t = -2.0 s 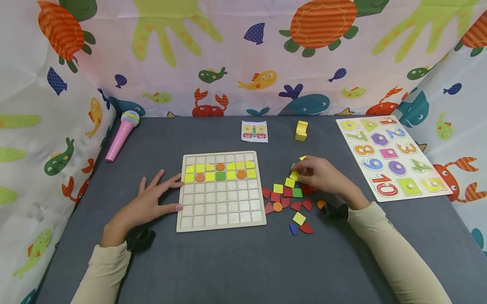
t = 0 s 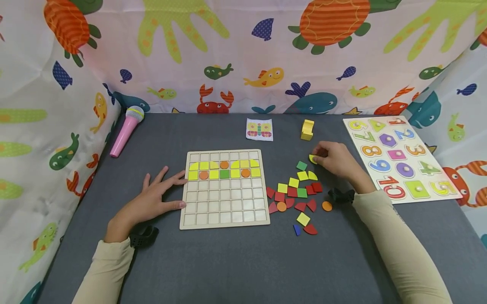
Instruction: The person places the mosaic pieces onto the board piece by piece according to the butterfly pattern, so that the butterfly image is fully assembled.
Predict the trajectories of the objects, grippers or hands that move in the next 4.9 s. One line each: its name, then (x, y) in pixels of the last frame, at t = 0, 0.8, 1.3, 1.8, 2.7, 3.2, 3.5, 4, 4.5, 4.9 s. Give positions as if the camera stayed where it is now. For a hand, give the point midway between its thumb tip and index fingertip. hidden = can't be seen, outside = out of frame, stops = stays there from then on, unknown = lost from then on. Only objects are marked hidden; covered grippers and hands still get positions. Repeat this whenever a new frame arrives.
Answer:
yellow quarter-circle tile: (313, 159) (237, 163) (200, 180) (191, 185) stops
right hand: (313, 157) (239, 161) (202, 178) (193, 181) (196, 184) (212, 176) (243, 166) (290, 161) (304, 173) (304, 174)

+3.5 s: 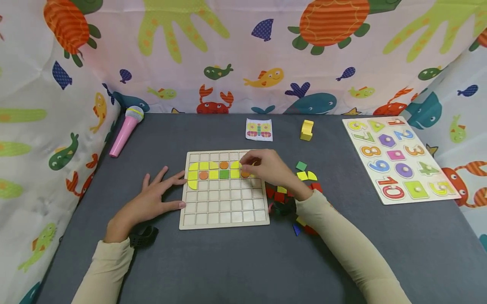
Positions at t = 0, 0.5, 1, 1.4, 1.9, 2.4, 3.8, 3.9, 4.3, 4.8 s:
yellow square tile: (302, 176) (302, 176) (302, 176) (302, 174) (304, 165) (263, 168) (203, 184) stops
right hand: (243, 166) (290, 161) (303, 174) (303, 174) (305, 163) (266, 165) (205, 181) (204, 181) (205, 182) (209, 181)

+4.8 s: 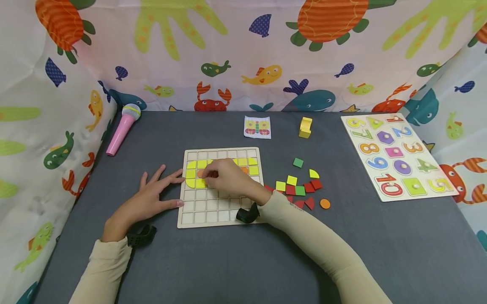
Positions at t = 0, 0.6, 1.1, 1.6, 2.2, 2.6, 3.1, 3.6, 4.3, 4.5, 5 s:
yellow square tile: (291, 180) (291, 180) (291, 180) (291, 180) (292, 180) (291, 181) (287, 179) (275, 175) (229, 180) (218, 180) (211, 181)
right hand: (207, 180) (252, 164) (287, 162) (294, 175) (291, 181) (291, 181) (287, 178) (275, 174) (230, 177) (220, 177) (212, 179)

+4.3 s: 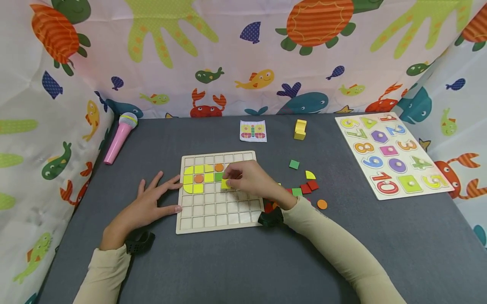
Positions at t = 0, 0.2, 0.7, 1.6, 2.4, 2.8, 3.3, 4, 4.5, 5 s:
yellow square tile: (226, 184) (215, 185) (208, 186) stops
green square tile: (294, 165) (294, 165) (294, 165) (294, 165) (294, 165) (294, 165) (293, 163) (272, 161) (240, 171) (220, 182)
right hand: (227, 182) (217, 182) (209, 183) (217, 182) (276, 162) (292, 159) (293, 163) (273, 158) (242, 169) (223, 179)

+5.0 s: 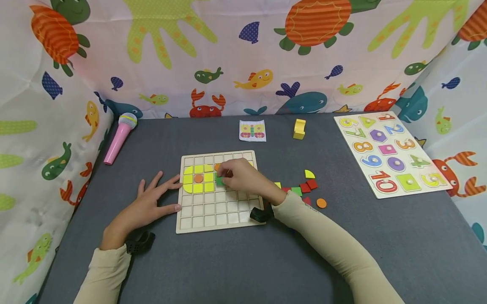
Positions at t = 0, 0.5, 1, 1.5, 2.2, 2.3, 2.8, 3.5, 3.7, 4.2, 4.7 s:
yellow square tile: (277, 185) (277, 185) (277, 185) (277, 185) (277, 185) (276, 186) (277, 183) (259, 171) (248, 174) (233, 182) (230, 185)
right hand: (223, 179) (221, 182) (222, 183) (239, 173) (272, 181) (274, 183) (279, 183) (262, 169) (252, 171) (236, 179) (233, 183)

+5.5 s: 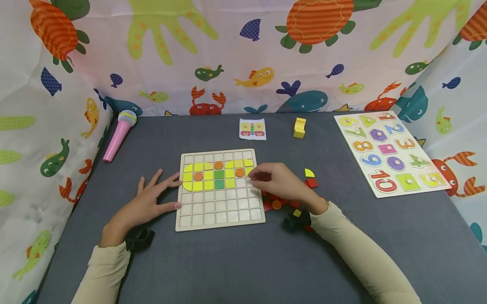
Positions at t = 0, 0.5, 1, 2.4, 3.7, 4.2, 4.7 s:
yellow square tile: (297, 214) (297, 214) (297, 214) (294, 211) (240, 181) stops
right hand: (253, 181) (285, 192) (299, 211) (294, 208) (243, 178) stops

